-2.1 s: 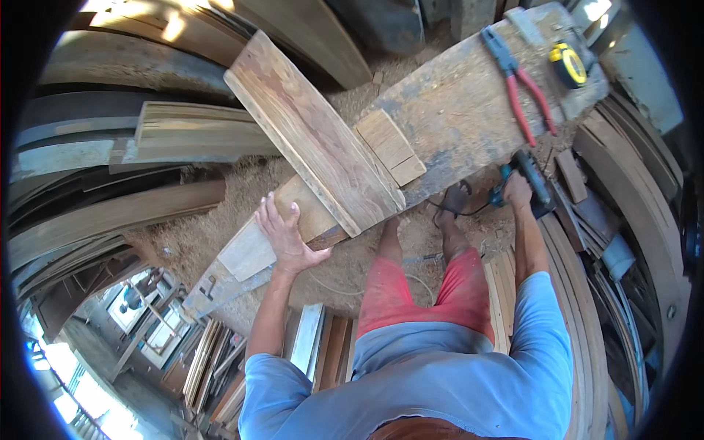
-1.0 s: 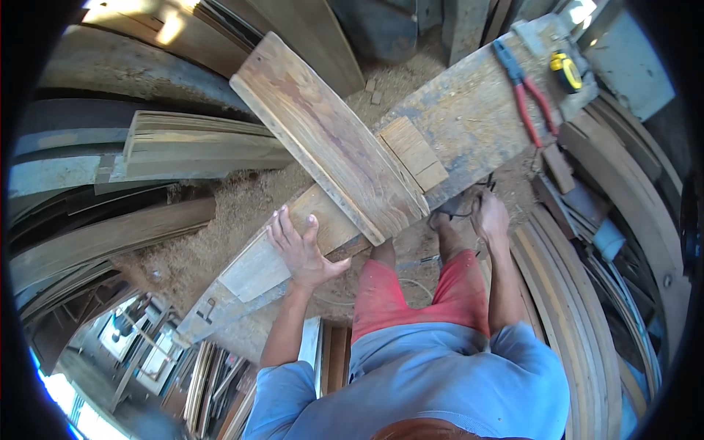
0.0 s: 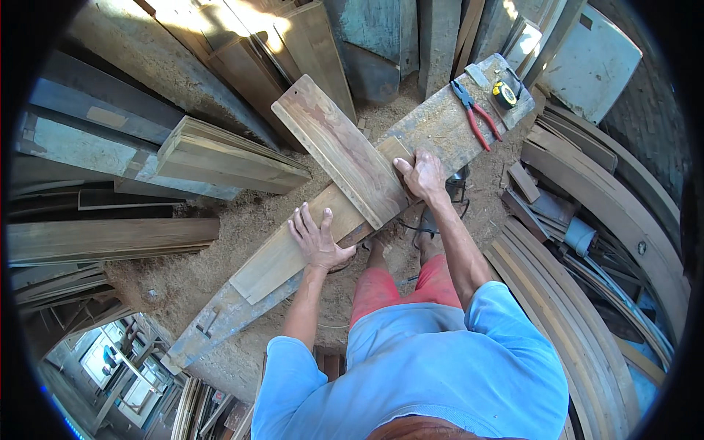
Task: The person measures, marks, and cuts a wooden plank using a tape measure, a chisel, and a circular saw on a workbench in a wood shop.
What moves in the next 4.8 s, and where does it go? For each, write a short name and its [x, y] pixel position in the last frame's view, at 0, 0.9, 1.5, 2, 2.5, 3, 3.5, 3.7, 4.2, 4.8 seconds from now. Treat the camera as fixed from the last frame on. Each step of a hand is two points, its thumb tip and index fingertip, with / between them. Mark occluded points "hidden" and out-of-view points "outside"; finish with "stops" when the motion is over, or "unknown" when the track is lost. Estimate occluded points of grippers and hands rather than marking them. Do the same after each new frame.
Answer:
wooden T-square saw guide: [341, 151] [341, 151] [341, 151] [341, 151] [289, 224] [211, 295] [222, 282] [220, 282] [212, 292] [212, 292]
small wood offcut: hidden [434, 154] [453, 174] [470, 142] [166, 246] hidden hidden hidden hidden hidden
yellow tape measure: [504, 96] [504, 96] [504, 96] [504, 96] [504, 96] [504, 96] [504, 96] [504, 96] [499, 92] [504, 132]
left hand: [351, 245]/[330, 208] [349, 244]/[327, 206] [354, 239]/[330, 202] [361, 227]/[359, 209] [306, 253]/[300, 248] [247, 304]/[252, 307] [265, 315]/[267, 315] [260, 315]/[262, 323] [343, 241]/[317, 204] [373, 229]/[362, 213]
right hand: [400, 164]/[411, 162] [437, 161]/[443, 157] [457, 181]/[457, 180] [468, 147]/[468, 148] [199, 252]/[194, 233] [304, 214]/[303, 206] [367, 217]/[372, 206] [400, 201]/[404, 192] [483, 101]/[505, 82] [502, 119]/[494, 113]

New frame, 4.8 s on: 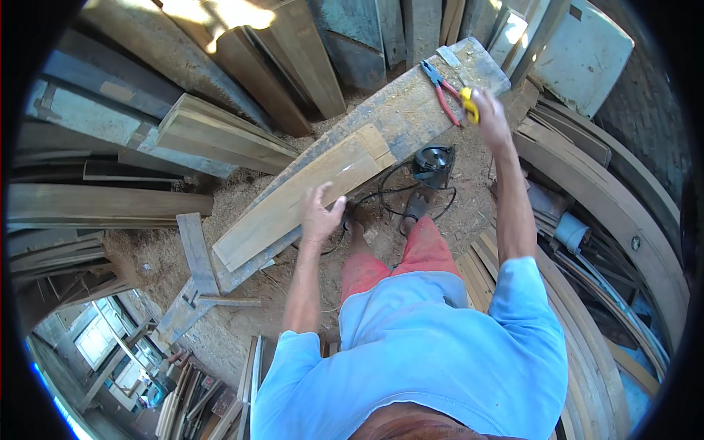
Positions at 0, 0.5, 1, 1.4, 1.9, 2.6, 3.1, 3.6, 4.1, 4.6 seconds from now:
yellow tape measure: [470, 106] [342, 230] [376, 149] [406, 129] [407, 126] [398, 143] [457, 122] [477, 73] [484, 78] [484, 78]
left hand: [344, 200]/[335, 184] [335, 228]/[336, 223] [233, 249]/[234, 250] [226, 247]/[226, 247] [223, 252]/[222, 252] [218, 255]/[218, 254] [317, 186]/[296, 169] [317, 186]/[299, 168] [317, 186]/[298, 168] [312, 170]/[295, 157]
right hand: [470, 95]/[465, 92] [344, 236]/[334, 207] [381, 159]/[366, 141] [408, 140]/[389, 121] [405, 140]/[388, 123] [400, 150]/[382, 137] [455, 129]/[456, 108] [471, 73]/[488, 58] [375, 158]/[366, 148] [431, 225]/[430, 216]

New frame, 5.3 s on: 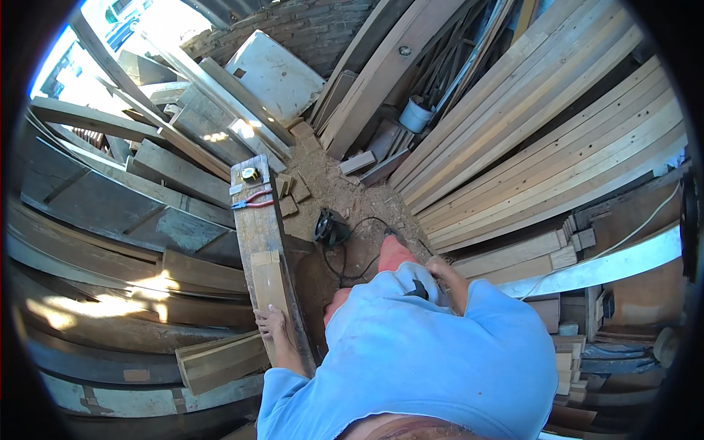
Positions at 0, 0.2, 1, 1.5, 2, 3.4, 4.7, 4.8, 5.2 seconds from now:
wide chisel: hidden hidden hidden hidden hidden [300, 250] [293, 261] [291, 261] [286, 262]
left hand: [267, 307]/[251, 313] [288, 278]/[274, 276] [336, 84]/[326, 81] [370, 241]/[366, 245] [358, 233]/[357, 241] [292, 248]/[298, 248] [260, 288]/[250, 295] stops
right hand: [422, 274]/[424, 272] [424, 262]/[426, 263] [421, 123]/[422, 119] [423, 112]/[419, 108] [423, 109]/[420, 106] [328, 255]/[324, 255] [321, 261]/[297, 256] [318, 260]/[295, 256] [309, 261]/[286, 258]

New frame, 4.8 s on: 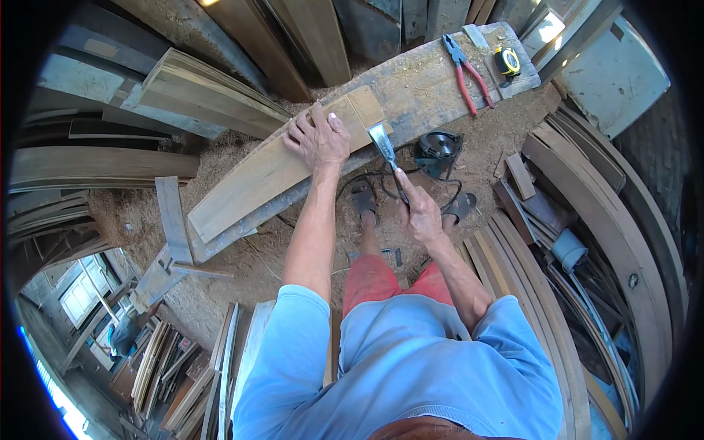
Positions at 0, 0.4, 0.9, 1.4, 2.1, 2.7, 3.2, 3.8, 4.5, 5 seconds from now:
wide chisel: [392, 161] [387, 156] [384, 150] [377, 140] [380, 143] [397, 167] [378, 154] [369, 141] [482, 200] [489, 155]
left hand: [332, 119]/[316, 107] [331, 117]/[311, 105] [332, 114]/[311, 105] [329, 113]/[309, 105] [329, 115]/[310, 106] [322, 114]/[304, 107] [323, 115]/[305, 107] [323, 115]/[306, 109] [312, 112]/[298, 105] [346, 128]/[309, 92]
right hand: [402, 204]/[401, 170] [397, 192]/[393, 157] [393, 185]/[389, 151] [385, 172]/[381, 138] [393, 183]/[387, 147] [408, 208]/[411, 175] [390, 184]/[385, 153] [382, 174]/[376, 142] [476, 208]/[480, 209] [487, 228]/[487, 231]

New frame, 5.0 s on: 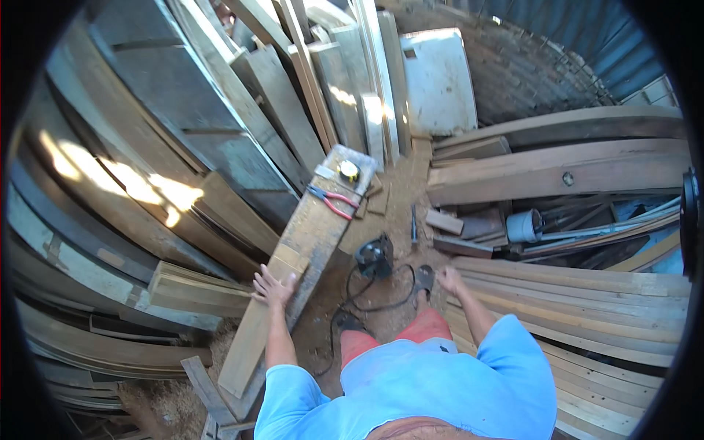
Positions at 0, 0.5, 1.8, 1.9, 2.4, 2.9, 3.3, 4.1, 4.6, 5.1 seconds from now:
light wooden plank with tenon ends: [262, 317] [259, 324] [179, 382] [184, 318] [201, 331] [236, 365] [213, 357] [187, 337] [185, 339] [252, 355]
left hand: [294, 278]/[261, 267] [286, 318]/[256, 287] [256, 418]/[222, 340] [240, 432]/[196, 353] [196, 388]/[186, 350] [227, 419]/[209, 376] [204, 405]/[195, 370] [187, 361]/[186, 341] [203, 357]/[195, 356] [260, 348]/[249, 346]
right hand: [436, 277]/[441, 279] [423, 306]/[425, 308] [371, 299]/[370, 295] [356, 294]/[349, 299] [383, 272]/[356, 275] [393, 252]/[373, 262] [360, 262]/[346, 273] [321, 319]/[321, 328] [356, 297]/[361, 303] [348, 297]/[353, 302]

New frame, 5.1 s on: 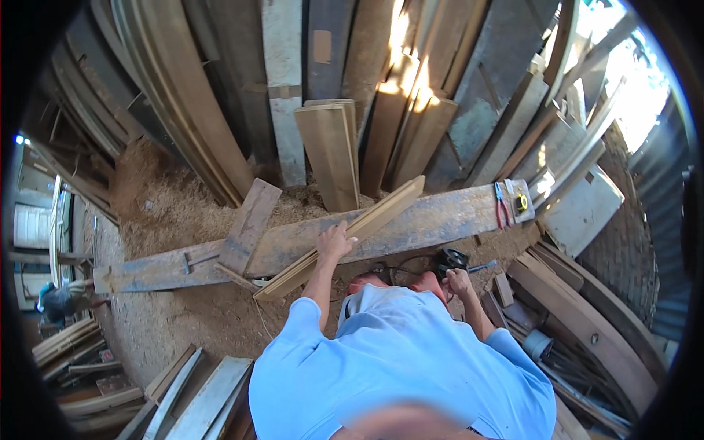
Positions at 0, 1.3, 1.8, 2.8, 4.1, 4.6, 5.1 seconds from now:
light wooden plank with tenon ends: [343, 238] [354, 230] [362, 211] [353, 219] [316, 117] [305, 130] [304, 125]
left hand: [355, 239]/[344, 229] [354, 242]/[341, 231] [343, 234]/[330, 219] [335, 236]/[327, 223] [341, 115]/[256, 66] [306, 103]/[264, 61] [295, 110]/[278, 75]
right hand: [447, 270]/[445, 276] [590, 400]/[547, 433] [513, 430]/[440, 439] [407, 249]/[412, 254] [339, 186]/[358, 177] [327, 199]/[342, 181] [354, 148]/[359, 119]

